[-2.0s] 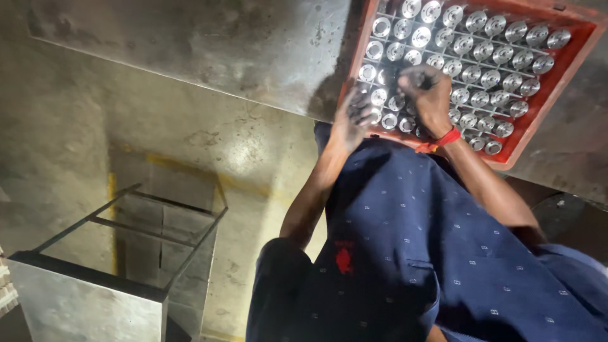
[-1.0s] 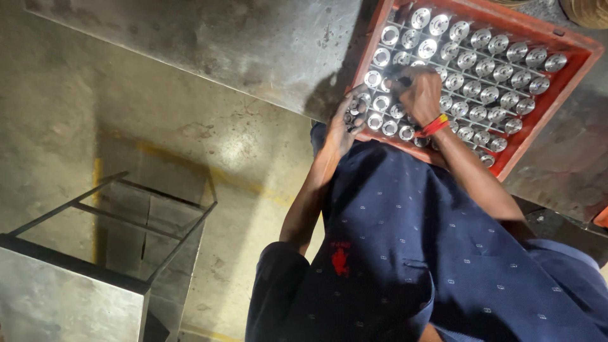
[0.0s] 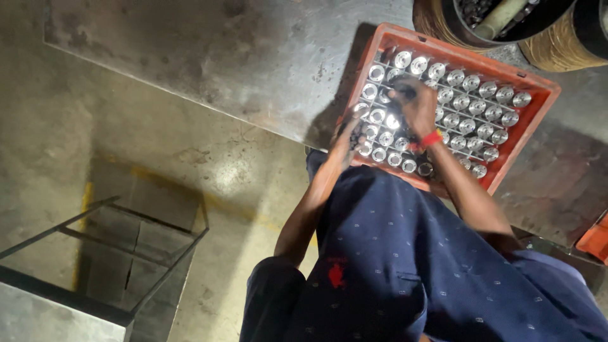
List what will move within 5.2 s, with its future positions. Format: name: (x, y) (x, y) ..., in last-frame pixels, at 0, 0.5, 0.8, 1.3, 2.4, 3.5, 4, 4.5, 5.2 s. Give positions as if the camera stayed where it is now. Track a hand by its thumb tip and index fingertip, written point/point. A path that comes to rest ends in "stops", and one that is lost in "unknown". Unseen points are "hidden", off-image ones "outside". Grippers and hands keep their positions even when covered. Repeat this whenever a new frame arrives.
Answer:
handful of small dark metal inserts: (355, 135) (354, 132) (356, 134) (360, 125) (357, 139) (370, 136) (366, 137) (375, 135) (361, 139)
left hand: (359, 114)/(365, 112) (350, 113)/(360, 111) (355, 110)/(357, 110) (362, 109)/(357, 104) (359, 124)/(362, 122) (381, 122)/(382, 115) (368, 116)/(372, 122) (384, 121)/(379, 112) (365, 120)/(369, 116)
right hand: (386, 92)/(392, 83) (399, 83)/(402, 80) (390, 70)/(398, 66) (395, 89)/(397, 78) (387, 136)/(392, 132) (388, 125)/(386, 118) (410, 89)/(413, 86) (383, 131)/(385, 122) (426, 82)/(431, 74)

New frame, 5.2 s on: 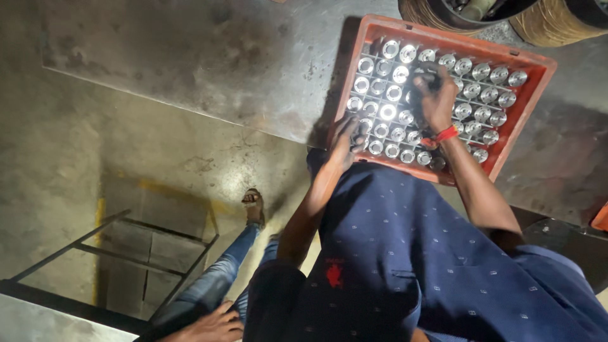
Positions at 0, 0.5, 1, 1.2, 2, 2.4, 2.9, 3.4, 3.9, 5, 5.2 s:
handful of small dark metal inserts: (355, 138) (358, 128) (357, 130) (357, 132) (365, 141) (365, 144) (363, 143) (354, 146) (336, 153) (312, 155) (313, 149)
left hand: (357, 119)/(361, 115) (363, 112)/(366, 108) (354, 116)/(361, 116) (356, 112)/(360, 122) (367, 123)/(372, 123) (364, 123)/(369, 129) (365, 125)/(368, 125) (352, 127)/(358, 133) (330, 135)/(339, 138) (305, 139)/(313, 139) (306, 133)/(315, 134)
right hand: (413, 76)/(417, 68) (396, 78)/(397, 71) (403, 51)/(408, 49) (406, 49)/(413, 42) (396, 133)/(398, 122) (392, 138)/(393, 129) (387, 128)/(391, 119) (399, 112)/(401, 108) (404, 116)/(409, 110) (349, 126)/(359, 108) (348, 127)/(358, 105)

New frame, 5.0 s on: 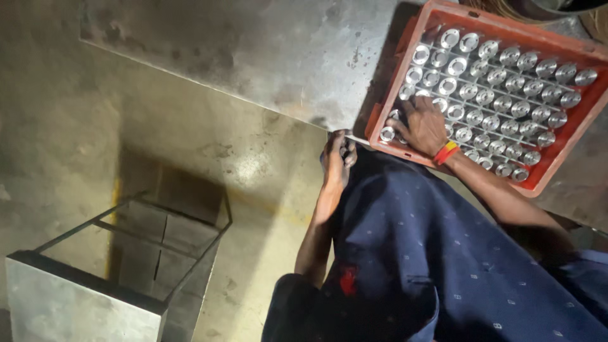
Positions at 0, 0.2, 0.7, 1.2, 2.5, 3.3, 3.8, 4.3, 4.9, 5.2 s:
handful of small dark metal inserts: (346, 150) (347, 144) (345, 144) hidden (406, 145) (383, 144) (356, 151) (395, 145) (365, 143) (359, 142)
left hand: (340, 133)/(348, 134) (342, 127)/(351, 129) (341, 128)/(349, 130) (385, 117)/(381, 114) (421, 139)/(420, 141) (380, 132)/(386, 132) (347, 137)/(359, 137) (402, 138)/(405, 127) (360, 131)/(366, 125) (354, 132)/(358, 126)
right hand: (387, 122)/(398, 104) (386, 124)/(398, 101) (384, 127)/(395, 114) (384, 140)/(395, 122) (428, 144)/(431, 134) (453, 128)/(455, 122) (418, 120)/(399, 130) (421, 136)/(414, 133) (411, 129)/(414, 123) (389, 117)/(393, 113)

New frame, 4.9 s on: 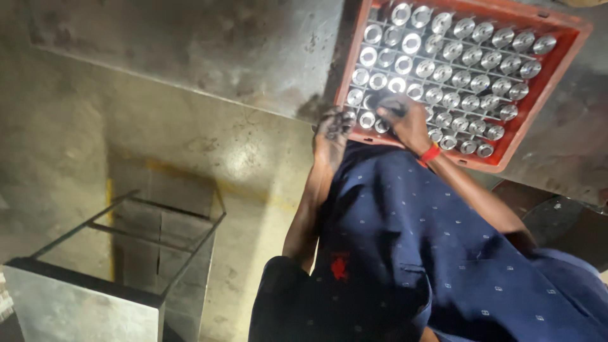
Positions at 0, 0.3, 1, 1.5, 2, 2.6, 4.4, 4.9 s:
handful of small dark metal inserts: (337, 127) (330, 128) (361, 116) (365, 117) (371, 101) (378, 89) hidden hidden
handful of small dark metal inserts: hidden hidden hidden hidden hidden hidden outside (403, 100)
left hand: (331, 116)/(336, 110) (324, 117)/(328, 111) (359, 95)/(369, 99) (375, 96)/(378, 94) (368, 79)/(384, 72) (354, 68)/(384, 58) (326, 92)/(348, 84) (389, 78)/(414, 73)
right hand: (379, 110)/(382, 103) (357, 99)/(361, 95) (397, 97)/(401, 91) (424, 57)/(428, 52) (427, 49)/(434, 43) (389, 93)/(388, 79) outside (412, 68)/(413, 64)

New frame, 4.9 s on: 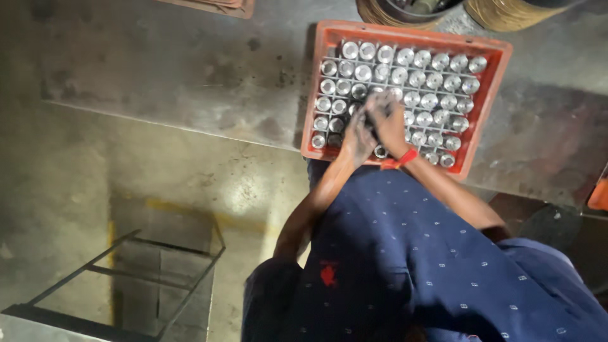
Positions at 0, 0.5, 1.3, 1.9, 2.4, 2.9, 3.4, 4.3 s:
handful of small dark metal inserts: (371, 123) (366, 145) (374, 147) (376, 140) (368, 145) (382, 150) (369, 144) (376, 164)
left hand: (357, 106)/(379, 100) (365, 122)/(373, 123) (378, 127)/(386, 124) (385, 131)/(389, 123) (367, 126)/(374, 130) (388, 134)/(393, 129) (376, 129)/(380, 126) (376, 147)/(381, 142)
right hand: (371, 95)/(373, 91) (393, 120)/(397, 113) (406, 127)/(407, 120) (397, 124)/(395, 120) (396, 134)/(402, 129) (398, 139)/(397, 133) (410, 115)/(415, 109) (398, 131)/(401, 127)

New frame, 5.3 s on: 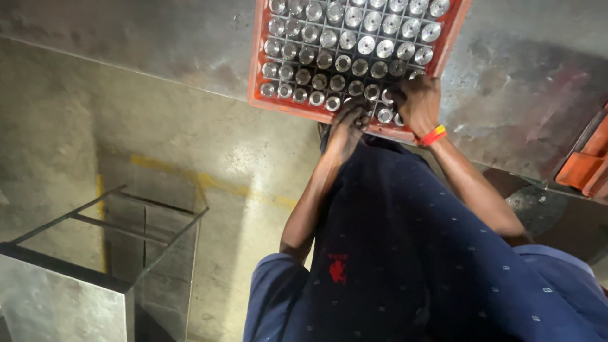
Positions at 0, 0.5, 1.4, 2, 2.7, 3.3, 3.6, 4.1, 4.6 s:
handful of small dark metal inserts: (358, 119) (354, 117) (372, 116) (359, 112) (358, 112) (339, 106) (316, 105) (305, 106) (285, 87)
left hand: (359, 108)/(364, 98) (367, 100)/(371, 94) (383, 102)/(392, 99) (371, 93)/(381, 89) (357, 94)/(368, 95) (346, 96)/(353, 85) (317, 90)/(323, 91) (297, 84)/(312, 82) (278, 76)/(288, 65)
right hand: (392, 94)/(399, 89) (373, 113)/(374, 106) (399, 108)/(402, 98) (420, 83)/(430, 76) (419, 105)/(425, 99) (362, 84)/(367, 77) (362, 42)/(368, 36) outside outside

